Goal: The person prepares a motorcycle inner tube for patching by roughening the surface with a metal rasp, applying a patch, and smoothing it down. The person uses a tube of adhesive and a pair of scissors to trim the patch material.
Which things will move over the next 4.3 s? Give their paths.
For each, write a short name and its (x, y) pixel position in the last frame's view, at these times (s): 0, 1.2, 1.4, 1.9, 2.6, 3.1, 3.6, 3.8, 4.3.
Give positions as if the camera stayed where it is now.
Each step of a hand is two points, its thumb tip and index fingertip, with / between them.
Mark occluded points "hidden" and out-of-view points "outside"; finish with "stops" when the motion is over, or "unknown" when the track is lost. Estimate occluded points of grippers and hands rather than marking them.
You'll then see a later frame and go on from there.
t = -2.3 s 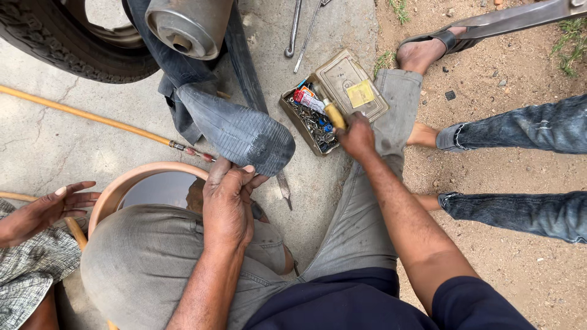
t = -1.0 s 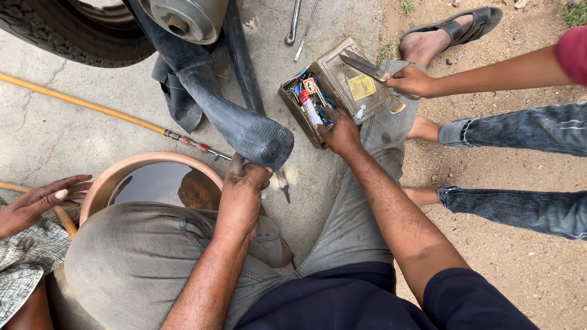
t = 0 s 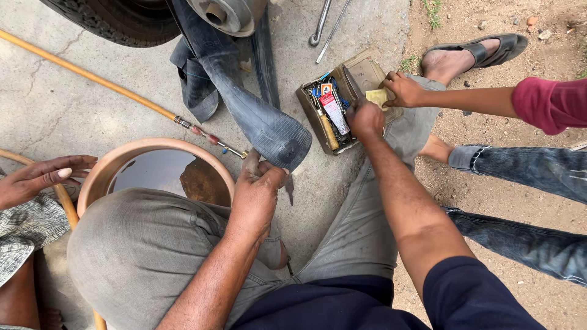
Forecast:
black rubber inner tube: (260, 121) (259, 129) (256, 135) (249, 136) (253, 131) (250, 133) (245, 128) (247, 126) (257, 119)
small foil-backed rubber patch: hidden (359, 150) (344, 168) (298, 160) (283, 167) (280, 163) (278, 167) (275, 169) (294, 162)
left hand: (283, 172)/(272, 147) (265, 162)/(269, 159) (255, 163)/(268, 160) (250, 161)/(271, 156) (261, 169)/(272, 163) (275, 170)/(272, 151) (271, 165)/(268, 149) (262, 161)/(268, 152) (292, 175)/(287, 162)
right hand: (353, 108)/(354, 107) (371, 157)/(362, 148) (358, 173)/(352, 163) (313, 168)/(314, 153) (301, 170)/(314, 141) (310, 162)/(321, 139) (286, 182)/(282, 157) (282, 180)/(276, 160) (303, 164)/(301, 154)

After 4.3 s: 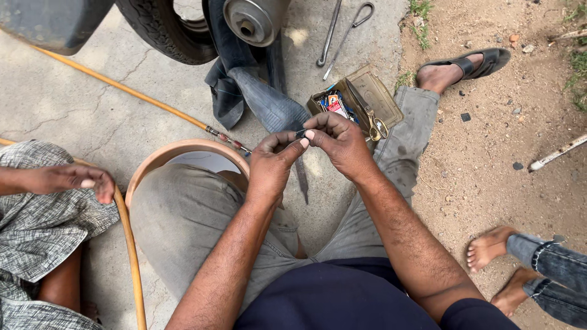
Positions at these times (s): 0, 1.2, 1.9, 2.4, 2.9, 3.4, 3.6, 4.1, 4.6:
small foil-backed rubber patch: (302, 133) (289, 124) (294, 125) (299, 136) (296, 132) (300, 139) (302, 137) (305, 143) (299, 139)
large brass-handled scissors: (369, 114) (367, 115) (346, 104) (334, 108) (320, 163) (321, 160) (356, 130) (354, 117) (347, 114)
left hand: (301, 143)/(296, 136) (279, 128)/(285, 128) (284, 132)/(289, 128) (296, 137)/(299, 132) (289, 135)/(293, 129) (295, 139)/(299, 134) (297, 140)/(302, 137) (300, 143)/(304, 143) (298, 144)/(300, 144)
right hand: (309, 133)/(307, 126) (371, 129)/(369, 131) (308, 144)/(319, 134) (308, 145)/(318, 140) (303, 198)/(323, 184) (303, 190)/(322, 178) (316, 161)/(322, 150) (312, 149)/(324, 135) (309, 149)/(319, 138)

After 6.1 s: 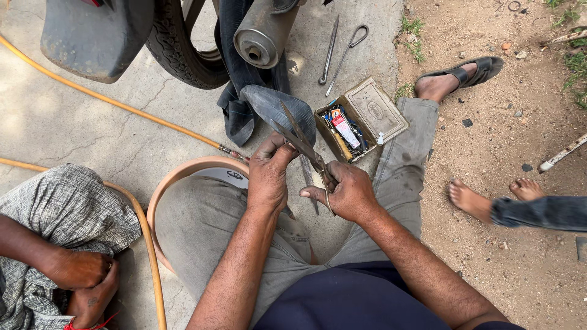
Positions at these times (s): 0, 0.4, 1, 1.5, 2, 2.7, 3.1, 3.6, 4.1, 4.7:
small foil-backed rubber patch: (290, 144) (290, 143) (290, 138) (289, 140) (284, 144) (287, 141) (290, 141) (274, 141) (282, 138) (314, 117)
large brass-handled scissors: (313, 156) (314, 156) (307, 168) (309, 157) (314, 156) (320, 157) (340, 158) (332, 182) (325, 190) (325, 190)
left hand: (291, 142)/(297, 141) (293, 143)/(298, 142) (282, 139)/(286, 135) (290, 142)/(293, 140) (295, 144)/(295, 142) (293, 147)/(291, 143) (281, 139)/(288, 143) (262, 139)/(271, 137) (271, 135)/(280, 132) (266, 139)/(267, 123)
right hand: (302, 198)/(335, 187) (304, 194)/(334, 188) (295, 205)/(316, 199) (291, 190)/(320, 182) (303, 197)/(336, 181) (312, 191)/(337, 185) (325, 187)/(335, 197) (326, 200)/(340, 207) (313, 150)/(311, 145) (325, 118)/(326, 110)

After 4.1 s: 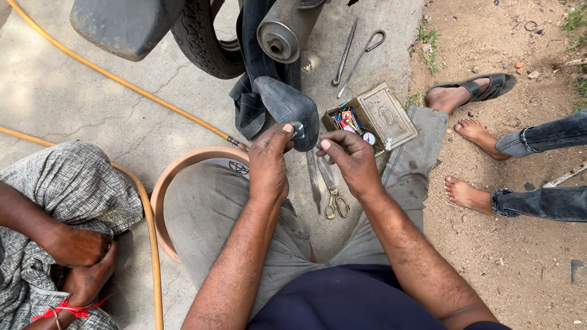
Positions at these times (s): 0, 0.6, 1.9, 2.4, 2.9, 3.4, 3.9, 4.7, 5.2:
small foil-backed rubber patch: (297, 131) (330, 114) (311, 127) (313, 128) (314, 129) (313, 129) stops
left hand: (287, 128)/(296, 126) (282, 131)/(282, 117) (282, 124)/(298, 126) (299, 136)/(307, 129) (311, 137)/(310, 129) (308, 137)/(306, 128) (309, 139)/(306, 131) (282, 135)/(295, 137) (281, 133)/(295, 135)
right hand: (325, 147)/(323, 143) (341, 116)/(343, 108) (326, 131)/(336, 109) (327, 131)/(338, 112) (331, 131)/(342, 114) (334, 133)/(338, 121) (317, 141)/(316, 130) (314, 141)/(314, 130) (319, 138)/(324, 129)

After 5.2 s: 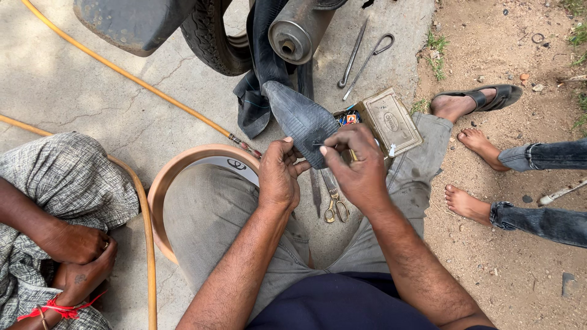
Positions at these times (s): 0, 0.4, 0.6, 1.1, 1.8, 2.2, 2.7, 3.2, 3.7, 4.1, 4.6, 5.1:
small foil-backed rubber patch: (318, 145) (403, 109) (426, 109) (387, 138) (384, 143) stops
long metal rasp: (316, 187) (316, 187) (316, 187) (316, 187) (319, 182) (375, 133) (336, 167) (323, 121) (320, 89) (312, 102) (314, 114) (317, 126)
left hand: (285, 140)/(299, 142) (280, 134)/(293, 133) (279, 134)/(290, 134) (284, 132)/(290, 132) (304, 149)/(302, 126) (308, 153)/(307, 130) (307, 149)/(307, 133) (308, 149)/(310, 130) (311, 148)/(311, 133) (315, 148)/(315, 135) stops
right hand: (325, 148)/(331, 140) (406, 117)/(421, 112) (425, 118)/(429, 114) (389, 144)/(389, 139) (313, 194)/(320, 193) (371, 180)/(365, 181) (361, 214)/(358, 188) (347, 177)/(345, 150) (345, 161)/(347, 135) (338, 166)/(341, 138) (340, 174)/(341, 148) (340, 183)/(341, 155)

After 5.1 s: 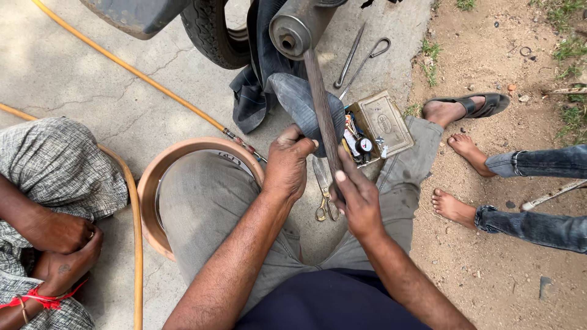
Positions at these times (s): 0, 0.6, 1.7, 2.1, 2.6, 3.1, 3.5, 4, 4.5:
long metal rasp: (323, 117) (340, 94) (356, 94) (341, 145) (339, 147) (344, 149) (345, 123) (356, 113) (349, 94)
right hand: (341, 176)/(342, 149) (340, 163)/(343, 137) (345, 163)/(349, 139) (348, 194)/(347, 171) (349, 195)/(347, 171) (350, 195)/(349, 170) (352, 181)/(351, 157) (356, 176)/(355, 151) (349, 166)/(351, 141)

